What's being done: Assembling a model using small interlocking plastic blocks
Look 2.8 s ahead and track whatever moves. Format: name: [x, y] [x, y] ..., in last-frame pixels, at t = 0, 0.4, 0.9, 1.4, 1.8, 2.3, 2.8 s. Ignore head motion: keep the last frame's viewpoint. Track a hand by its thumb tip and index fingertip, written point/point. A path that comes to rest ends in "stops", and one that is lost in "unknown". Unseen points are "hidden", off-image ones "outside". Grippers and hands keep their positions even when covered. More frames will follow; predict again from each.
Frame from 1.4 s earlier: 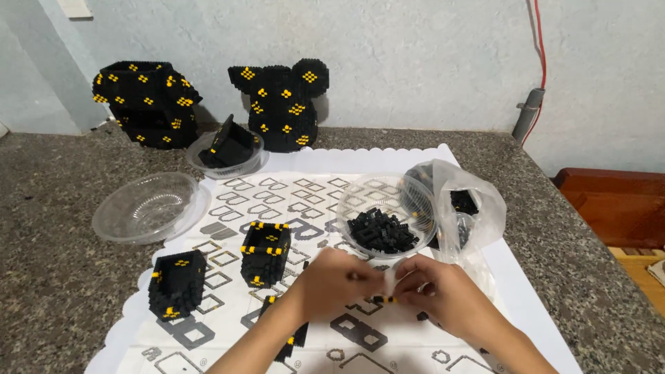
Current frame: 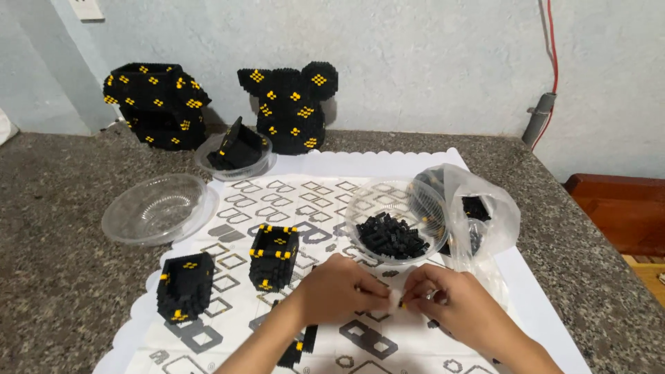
small white plastic tool: [395, 299] [397, 288] [395, 290] [403, 282] [402, 284] [398, 296] hidden
left hand: [388, 303]/[389, 305] [394, 290]/[395, 293] [395, 287]/[390, 296] [395, 288]/[399, 282] [396, 289]/[389, 296] [390, 299]/[394, 293] [346, 281]/[360, 296]

